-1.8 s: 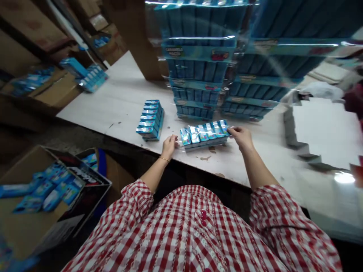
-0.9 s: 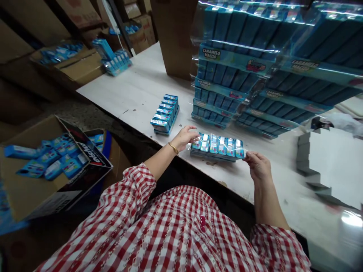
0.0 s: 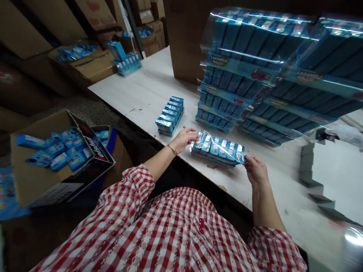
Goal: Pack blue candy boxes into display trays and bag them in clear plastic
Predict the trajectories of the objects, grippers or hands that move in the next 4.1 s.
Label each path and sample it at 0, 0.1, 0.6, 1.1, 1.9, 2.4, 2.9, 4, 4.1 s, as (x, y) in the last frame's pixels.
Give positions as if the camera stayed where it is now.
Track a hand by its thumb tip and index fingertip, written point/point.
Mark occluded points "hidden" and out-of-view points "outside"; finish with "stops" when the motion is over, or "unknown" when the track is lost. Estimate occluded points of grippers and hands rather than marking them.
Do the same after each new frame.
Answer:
plastic-bagged tray of blue candy boxes: (218, 150) (218, 150) (218, 150) (217, 148) (220, 149) (224, 156) stops
left hand: (198, 135)/(195, 131) (198, 134)/(194, 129) (198, 138)/(194, 135) (199, 131)/(197, 128) (202, 132)/(200, 127) (200, 136)/(198, 132) (205, 139)/(206, 136) (208, 133)/(206, 133) (207, 131)/(204, 130)
right hand: (245, 155)/(246, 157) (245, 155)/(246, 157) (247, 154)/(247, 156) (244, 155)/(246, 156) (250, 155)/(251, 156) (256, 160)/(256, 161) (254, 161)/(254, 163) stops

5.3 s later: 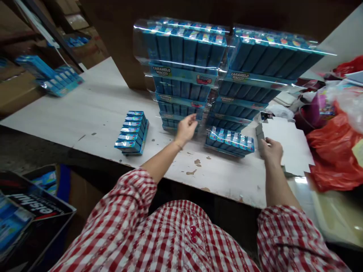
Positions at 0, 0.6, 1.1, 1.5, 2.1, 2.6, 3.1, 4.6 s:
display tray of blue candy boxes: (132, 133) (135, 135) (160, 151) (181, 165) (184, 174) (184, 174) (184, 174) (183, 177)
clear plastic bag: hidden hidden (286, 201) (294, 205) (192, 161) (192, 153) (184, 146) (187, 133)
left hand: (188, 120)/(189, 115) (137, 132)/(137, 131) unknown
right hand: (262, 142)/(262, 140) (221, 176)/(219, 174) (282, 204)/(291, 204) (308, 204)/(307, 210) (201, 165)/(203, 168) (190, 172)/(194, 158) (211, 155)/(210, 145) (196, 148)/(193, 150)

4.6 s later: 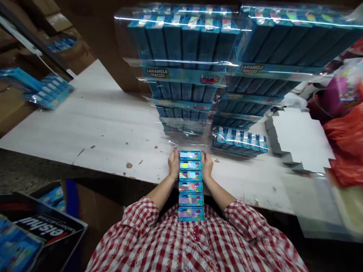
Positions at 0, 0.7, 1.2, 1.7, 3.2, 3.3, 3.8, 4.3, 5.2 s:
display tray of blue candy boxes: (191, 185) (191, 181) (191, 181) (192, 181) (190, 185) (190, 185) (181, 168) (179, 166) (181, 165)
clear plastic bag: (190, 138) (191, 138) (189, 138) (190, 138) (190, 170) (190, 172) (182, 168) (178, 170) (179, 168)
left hand: (177, 149)/(181, 152) (178, 153)/(180, 151) (179, 151)/(180, 152) (181, 151)/(181, 153) (176, 194)/(174, 198) (174, 204)/(171, 208) (166, 195)/(167, 200) (168, 194)/(169, 197) (175, 193)/(176, 194)
right hand: (202, 153)/(199, 155) (201, 154)/(200, 155) (203, 152)/(201, 154) (204, 152)/(200, 151) (205, 196)/(206, 199) (207, 206)/(209, 210) (195, 197)/(195, 202) (175, 215)/(169, 207) (190, 148)/(191, 142)

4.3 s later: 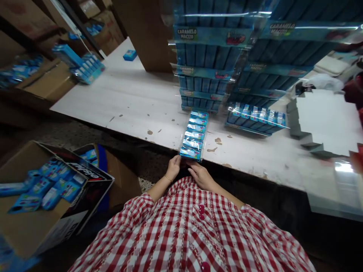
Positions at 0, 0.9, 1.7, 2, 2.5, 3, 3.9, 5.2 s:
display tray of blue candy boxes: (194, 136) (196, 132) (190, 132) (190, 133) (189, 134) (189, 133) (193, 131) (267, 111)
clear plastic bag: (193, 137) (195, 133) (189, 132) (189, 132) (188, 134) (189, 132) (194, 130) (266, 109)
left hand: (183, 155)/(183, 160) (189, 156)/(189, 158) (167, 137)/(167, 135) (168, 141)/(170, 133) (165, 143)/(167, 132) (165, 144)/(166, 132) (168, 124)/(166, 124) (195, 173)/(197, 170)
right hand: (189, 170)/(184, 165) (209, 113)/(209, 110) (213, 135)/(213, 135) (213, 138)/(209, 135) (212, 139)/(207, 139) (212, 138)/(208, 138) (224, 121)/(226, 125) (194, 152)/(191, 148)

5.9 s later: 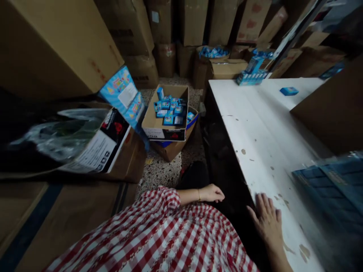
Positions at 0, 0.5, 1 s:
left hand: (223, 199)/(225, 200) (241, 155)/(241, 158) (228, 131)/(223, 138)

